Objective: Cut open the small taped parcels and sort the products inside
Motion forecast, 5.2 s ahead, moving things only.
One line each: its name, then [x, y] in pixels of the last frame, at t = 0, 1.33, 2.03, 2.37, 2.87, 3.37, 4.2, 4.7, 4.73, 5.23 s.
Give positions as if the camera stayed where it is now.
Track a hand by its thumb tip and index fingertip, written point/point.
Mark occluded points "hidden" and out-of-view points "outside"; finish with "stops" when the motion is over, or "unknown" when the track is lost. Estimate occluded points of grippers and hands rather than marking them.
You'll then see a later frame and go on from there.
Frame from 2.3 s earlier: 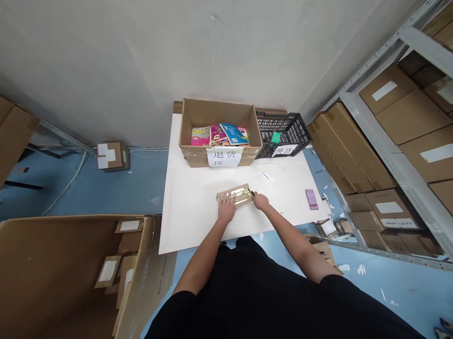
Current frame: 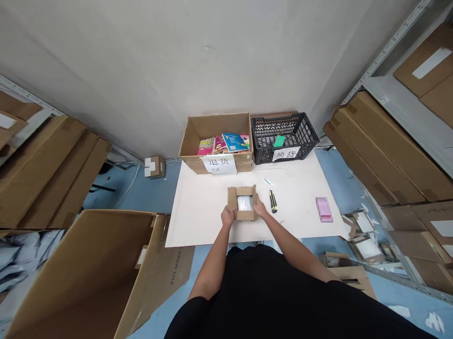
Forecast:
small cardboard parcel with white padding: [243, 203] [246, 201] [249, 199] [247, 198] [246, 199] [245, 200] [203, 197] [198, 198] stops
green and white product box: hidden [244, 195] [246, 194] [245, 198] [245, 191] [242, 194] [233, 193] [237, 199] [238, 199] [241, 201]
left hand: [233, 208]/[231, 205] [245, 223]/[246, 220] [245, 220]/[247, 219] [245, 219]/[246, 219] unknown
right hand: [252, 204]/[255, 193] [251, 193]/[246, 184] [251, 212]/[242, 198] [250, 200]/[243, 189] [248, 192]/[244, 186] [239, 201]/[241, 190] [237, 193]/[238, 182] [240, 204]/[243, 190] [240, 204]/[243, 190] [238, 206]/[246, 198]

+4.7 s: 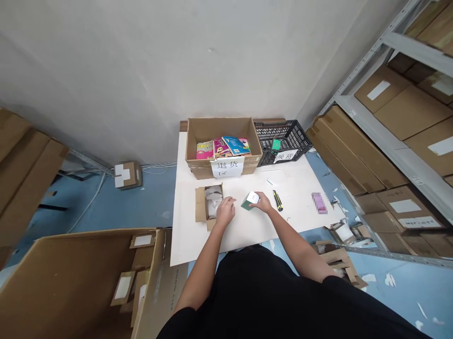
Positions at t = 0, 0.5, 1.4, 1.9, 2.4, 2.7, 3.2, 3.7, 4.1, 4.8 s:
green and white product box: [251, 201] [255, 202] [250, 203] [250, 202] [254, 202] [261, 203] stops
pink tumbler: hidden hidden hidden [250, 199] [261, 179] [272, 173] [278, 173] [272, 170] [272, 164] [269, 160]
left hand: [232, 206]/[236, 200] [253, 206]/[255, 191] [251, 196]/[253, 191] [248, 209]/[251, 195] [251, 208]/[247, 191] [260, 175]/[245, 158] [288, 171]/[261, 146] [279, 165]/[254, 141] [280, 161]/[252, 136] [279, 156]/[250, 135]
right hand: [252, 205]/[253, 192] [250, 208]/[256, 199] [258, 197]/[255, 193] [249, 206]/[250, 202] [265, 173]/[264, 160] [272, 166]/[278, 144] [281, 183]/[276, 153] [273, 186]/[276, 153] [275, 182]/[279, 148] [270, 178]/[280, 147]

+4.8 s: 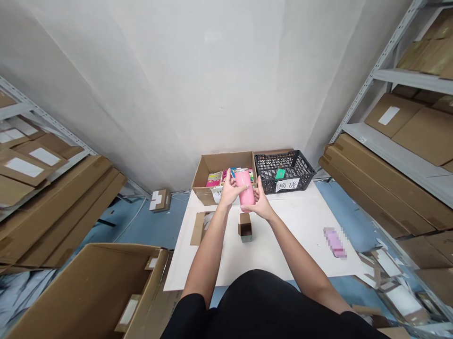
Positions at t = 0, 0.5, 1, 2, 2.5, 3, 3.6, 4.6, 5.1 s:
green and white product box: [246, 230] [246, 230] [246, 230] [245, 230] [250, 232] [249, 230] [249, 233] [272, 172] [272, 172]
pink tumbler: [245, 188] [245, 197] [243, 217] hidden hidden hidden hidden hidden hidden
left hand: [248, 185]/[231, 167] [247, 190]/[237, 170] [243, 212]/[246, 203] [240, 227]/[242, 223] [242, 236]/[245, 227] [242, 236]/[245, 229] [243, 231]/[241, 225] [266, 177]/[264, 166] [239, 199]/[239, 189]
right hand: [242, 205]/[259, 177] [243, 210]/[255, 182] [251, 227]/[253, 222] [246, 232]/[247, 228] [249, 235]/[253, 228] [247, 233]/[247, 229] [249, 229]/[251, 231] [276, 176]/[279, 169] [248, 197]/[249, 187]

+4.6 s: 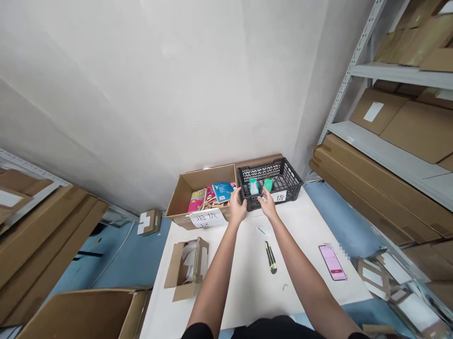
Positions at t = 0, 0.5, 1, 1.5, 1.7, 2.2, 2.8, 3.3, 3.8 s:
small cardboard parcel with white padding: [189, 266] [189, 266] [193, 266] [208, 259] [228, 249] [419, 326] hidden hidden hidden
left hand: [245, 200]/[241, 188] [215, 230]/[215, 218] [192, 294]/[192, 279] [205, 286]/[207, 284] [224, 277]/[227, 275] outside outside [305, 303]/[311, 288] outside/[148, 317]
right hand: [257, 197]/[261, 187] [226, 225]/[229, 212] [198, 289]/[198, 276] [215, 288]/[221, 264] [235, 279]/[235, 261] outside outside [334, 302]/[333, 284] [164, 323]/[161, 302]

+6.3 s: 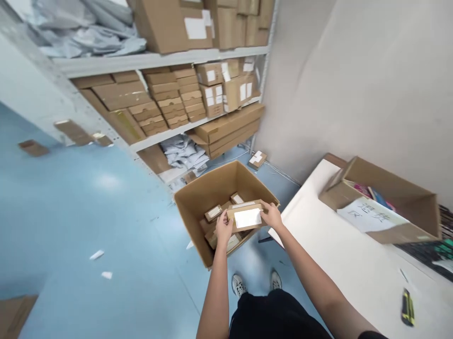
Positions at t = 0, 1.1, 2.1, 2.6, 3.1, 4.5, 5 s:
yellow and black utility knife: [407, 307] [407, 307] [407, 299] [415, 282] hidden [394, 294] [436, 335]
small taped parcel with white label: [246, 218] [376, 263] [371, 263] [371, 265] [370, 265] [378, 266] [389, 275]
left hand: [230, 220]/[227, 210] [367, 261]/[365, 250] [362, 271]/[364, 244] [365, 274]/[366, 249] [370, 277]/[369, 250] [372, 276]/[374, 252] [394, 292]/[377, 261]
right hand: [262, 212]/[260, 202] [385, 285]/[387, 283] [410, 303]/[412, 302] [408, 286]/[411, 279] unknown

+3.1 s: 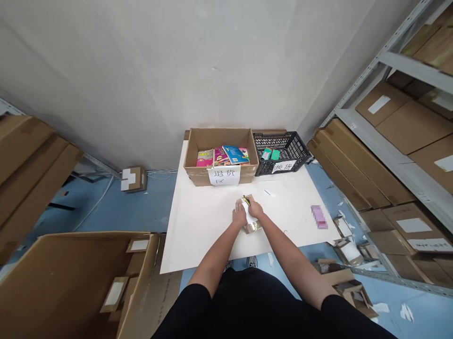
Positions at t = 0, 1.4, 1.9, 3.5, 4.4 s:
yellow and black utility knife: hidden [262, 226] [286, 225] [275, 212] [274, 206]
small taped parcel with white label: [248, 215] [251, 212] [259, 211] [262, 211] [253, 210]
left hand: [251, 225]/[244, 203] [250, 224]/[246, 204] [264, 220]/[251, 208] [257, 215]/[251, 203] [256, 225]/[252, 208]

